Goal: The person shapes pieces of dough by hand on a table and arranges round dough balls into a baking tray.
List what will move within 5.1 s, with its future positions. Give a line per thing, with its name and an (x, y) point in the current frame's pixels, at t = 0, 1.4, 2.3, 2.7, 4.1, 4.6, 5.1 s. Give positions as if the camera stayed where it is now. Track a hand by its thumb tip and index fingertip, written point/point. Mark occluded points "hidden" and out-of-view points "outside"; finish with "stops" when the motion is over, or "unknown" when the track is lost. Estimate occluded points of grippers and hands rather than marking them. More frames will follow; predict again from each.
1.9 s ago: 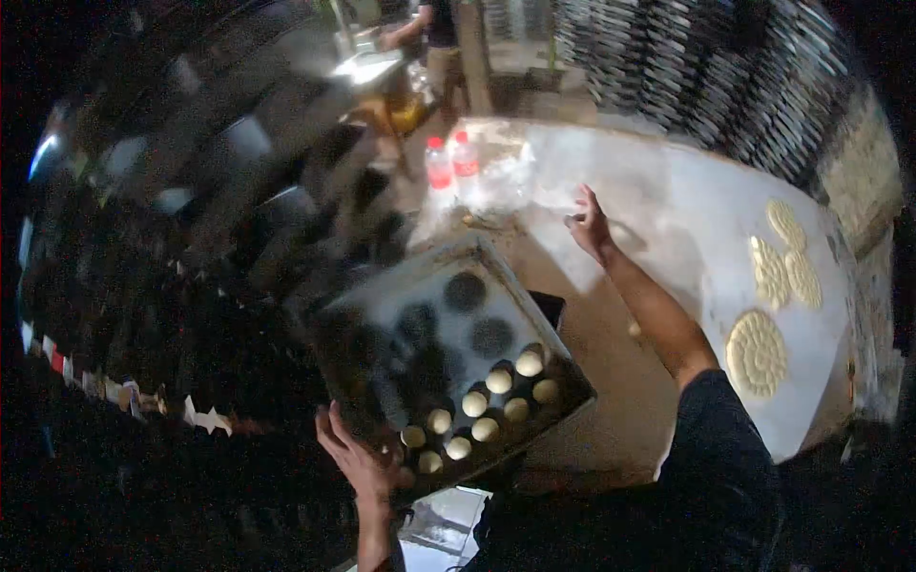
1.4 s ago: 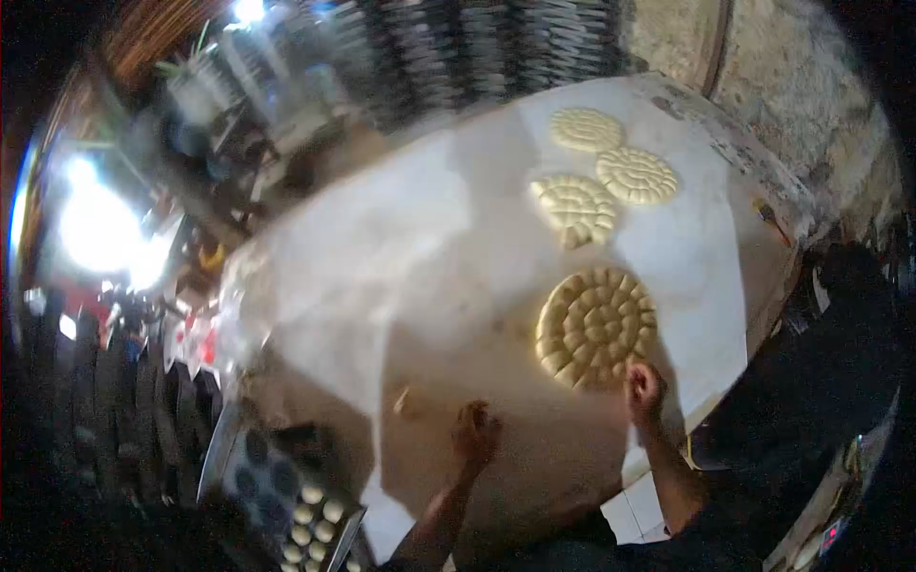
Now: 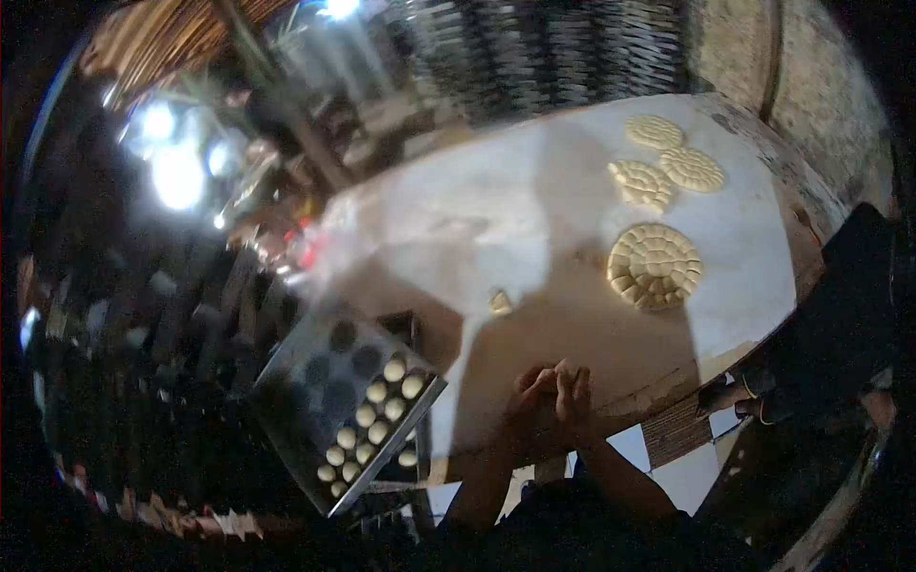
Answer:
dough ball: (544, 380) (533, 376) (362, 370) hidden (361, 377) stops
dough ball: (564, 372) (586, 368) (480, 361) (388, 366) (378, 358) stops
dough ball: hidden hidden hidden hidden (517, 370) (481, 433) (524, 423)
dough ball: hidden hidden hidden hidden (536, 369) (629, 375) (602, 396)
left hand: (546, 370)/(552, 364) (542, 372)/(539, 369) (363, 370)/(358, 356) (354, 375)/(345, 359) (525, 376)/(523, 368) (503, 426)/(494, 419) (533, 408)/(529, 400)
right hand: (559, 376)/(570, 366) (573, 361)/(577, 353) (450, 362)/(454, 352) (383, 366)/(378, 356) (545, 358)/(555, 350) (626, 359)/(629, 360) (588, 389)/(587, 378)

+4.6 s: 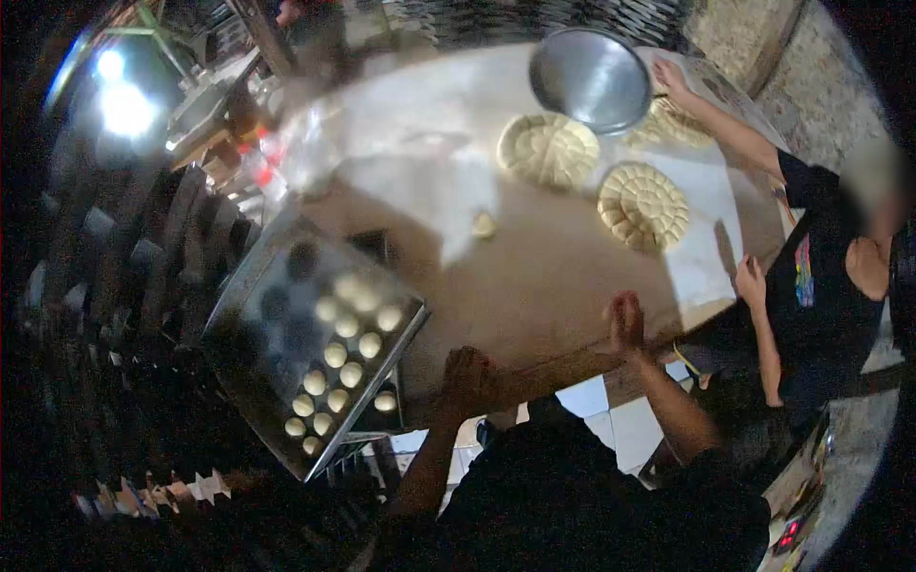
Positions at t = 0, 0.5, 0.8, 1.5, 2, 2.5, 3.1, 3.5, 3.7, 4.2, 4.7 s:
dough ball: (467, 369) (509, 358) (498, 290) (479, 352) (288, 374) (294, 368) stops
dough ball: (618, 312) (587, 331) (563, 279) (588, 284) (310, 347) stops
dough ball: hidden hidden hidden hidden hidden hidden hidden hidden (487, 315) (459, 356) (460, 361)
dough ball: hidden hidden hidden hidden hidden hidden hidden hidden (554, 305) (491, 332) (627, 308)
left hand: (492, 361)/(480, 353) (518, 340)/(514, 332) (516, 293)/(512, 290) (496, 342)/(491, 332) (303, 373)/(288, 350) (548, 325)/(541, 314) (560, 287)/(554, 281) (556, 266)/(547, 266) (514, 307)/(504, 299) (471, 346)/(461, 333) (480, 346)/(470, 337)
right hand: (620, 294)/(621, 297) (575, 323)/(574, 311) (557, 278)/(558, 267) (565, 280)/(569, 280) (309, 361)/(298, 346) (584, 164)/(584, 165) (612, 129)/(614, 133) (589, 196)/(590, 189) (556, 299)/(564, 286) (495, 332)/(492, 316) (608, 301)/(616, 290)

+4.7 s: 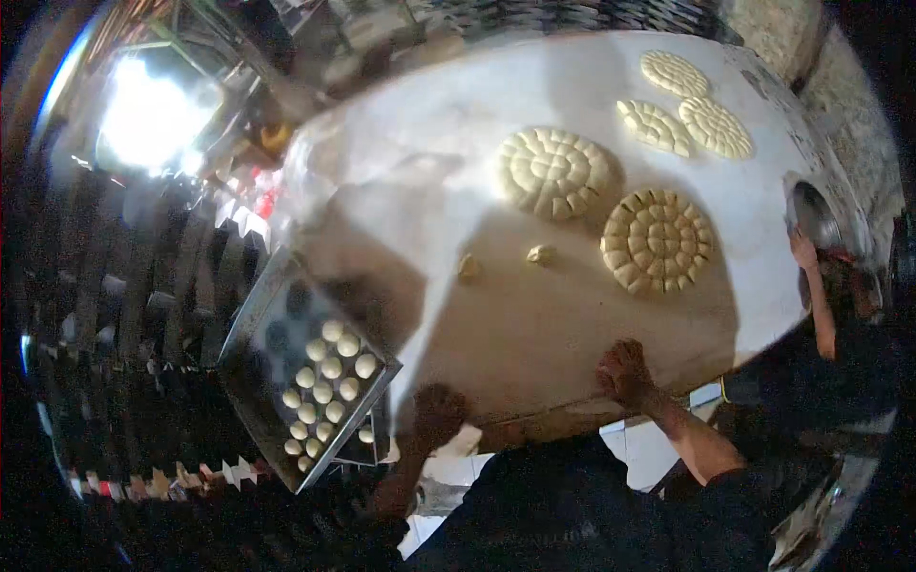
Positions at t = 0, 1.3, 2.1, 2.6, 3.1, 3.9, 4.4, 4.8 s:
partial slab of scored dough: (654, 126) (654, 126) (654, 126) (654, 126) (653, 126) (641, 154) (554, 314) (571, 307)
dough ball: (437, 405) (486, 366) (264, 434) hidden hidden hidden (277, 430) (277, 430)
dough ball: (618, 366) (567, 328) (303, 411) hidden hidden hidden (285, 414) (285, 414)
left hand: (458, 392)/(449, 382) (483, 371)/(482, 355) (273, 432)/(259, 415) (544, 298)/(524, 276) (611, 151)/(603, 129) (598, 151)/(594, 137) (486, 346)/(472, 327) (543, 313)/(526, 301)
right hand: (598, 357)/(609, 344) (546, 330)/(549, 324) (285, 423)/(278, 414) (612, 214)/(617, 205) (677, 126)/(682, 133) (685, 143)/(683, 136) (634, 352)/(635, 351) (622, 345)/(628, 346)

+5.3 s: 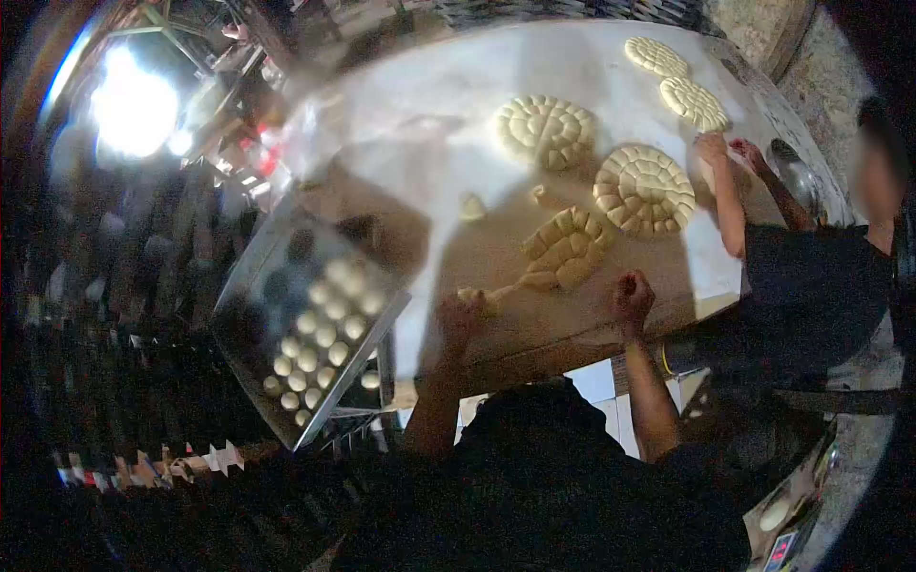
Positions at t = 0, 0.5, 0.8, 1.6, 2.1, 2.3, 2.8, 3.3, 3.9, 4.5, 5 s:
dough ball: (469, 299) (444, 357) (443, 338) (468, 278) (469, 280) (477, 336) (302, 279) stops
dough ball: hidden (488, 341) (612, 295) (625, 269) (624, 265) (644, 300) (318, 258) stops
dough ball: hidden hidden hidden hidden hidden hidden hidden hidden hidden (478, 345) (442, 330)
dough ball: hidden hidden hidden hidden hidden hidden hidden hidden hidden (511, 341) (647, 308)
left hand: (478, 287)/(478, 295) (446, 355)/(436, 343) (450, 336)/(441, 327) (486, 275)/(478, 271) (479, 283)/(474, 276) (490, 332)/(487, 315) (310, 279)/(303, 261) (502, 293)/(493, 260) (557, 246)/(546, 238) (474, 344)/(468, 335) (474, 330)/(465, 312)
right hand: (623, 270)/(626, 278) (468, 353)/(477, 331) (622, 288)/(621, 288) (615, 274)/(619, 263) (603, 256)/(609, 252) (630, 282)/(629, 283) (302, 266)/(298, 250) (557, 257)/(561, 260) (644, 266)/(645, 271) (504, 343)/(509, 332) (637, 293)/(640, 286)

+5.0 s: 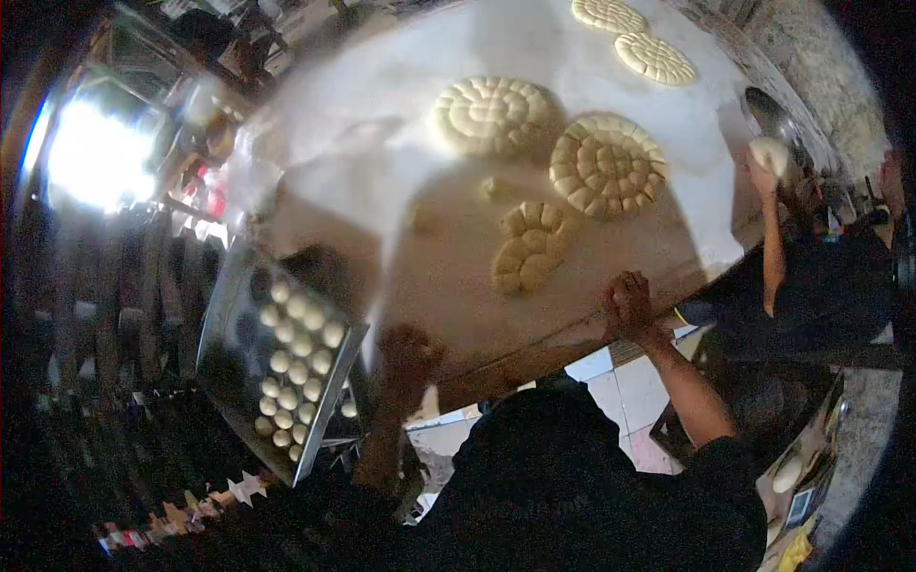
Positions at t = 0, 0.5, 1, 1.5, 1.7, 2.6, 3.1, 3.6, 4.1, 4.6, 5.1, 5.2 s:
dough ball: (408, 350) (418, 345) (396, 323) (330, 392) (249, 368) (259, 368) stops
dough ball: (624, 295) (617, 283) (611, 246) (601, 283) (337, 319) (266, 343) stops
dough ball: hidden hidden hidden hidden hidden hidden (488, 286) (415, 396) (416, 364) (469, 350) (429, 343) (389, 325)
dough ball: hidden hidden hidden hidden hidden hidden hidden hidden (601, 288) (587, 316) (613, 285) (609, 250)
left hand: (441, 345)/(429, 327) (448, 328)/(442, 323) (434, 310)/(430, 302) (333, 398)/(329, 373) (262, 374)/(253, 357) (518, 265)/(504, 251) (504, 283)/(492, 286) (420, 387)/(414, 374) (426, 353)/(421, 346) (479, 338)/(475, 322) (444, 326)/(440, 319) (411, 309)/(407, 304)
right hand: (610, 283)/(614, 274) (594, 281)/(592, 262) (587, 251)/(592, 245) (571, 266)/(573, 267) (304, 336)/(305, 319) (613, 264)/(619, 266) (616, 255)/(622, 260) (473, 384)/(467, 380) (608, 289)/(610, 283) (568, 298)/(573, 285) (592, 274)/(595, 266) (587, 248)/(592, 242)

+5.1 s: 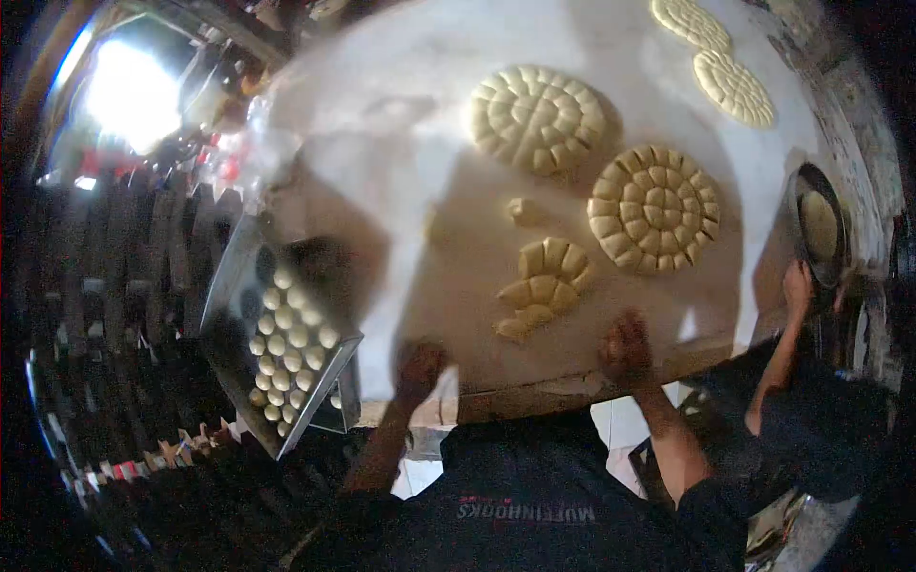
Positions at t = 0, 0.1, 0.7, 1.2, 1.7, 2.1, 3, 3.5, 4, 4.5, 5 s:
dough ball: (421, 362) (387, 331) (264, 381) (240, 380) (244, 378) (244, 378) (244, 378) (244, 378) (244, 378) (244, 378) hidden
dough ball: (623, 340) (630, 305) (474, 353) (271, 362) (250, 363) (250, 363) (250, 363) (250, 363) (250, 363) (250, 363) hidden
dough ball: hidden hidden hidden hidden hidden (526, 323) (429, 419) (440, 322) (455, 322) (452, 325) (248, 250)
dough ball: hidden hidden hidden hidden hidden hidden (495, 405) (595, 305) (583, 327) (581, 332) (358, 289)
left hand: (441, 345)/(438, 337) (412, 316)/(409, 309) (279, 398)/(276, 381) (255, 375)/(242, 361) (494, 334)/(484, 312) (536, 307)/(536, 303) (444, 431)/(444, 404) (466, 333)/(462, 318) (454, 326)/(451, 313) (457, 328)/(459, 310) (257, 256)/(250, 238)
right hand: (603, 332)/(609, 323) (605, 304)/(614, 297) (449, 348)/(457, 343) (248, 377)/(240, 368) (617, 333)/(622, 332) (626, 328)/(630, 327) (510, 406)/(521, 393) (580, 310)/(591, 295) (572, 328)/(582, 317) (572, 321)/(576, 319) (350, 287)/(358, 268)

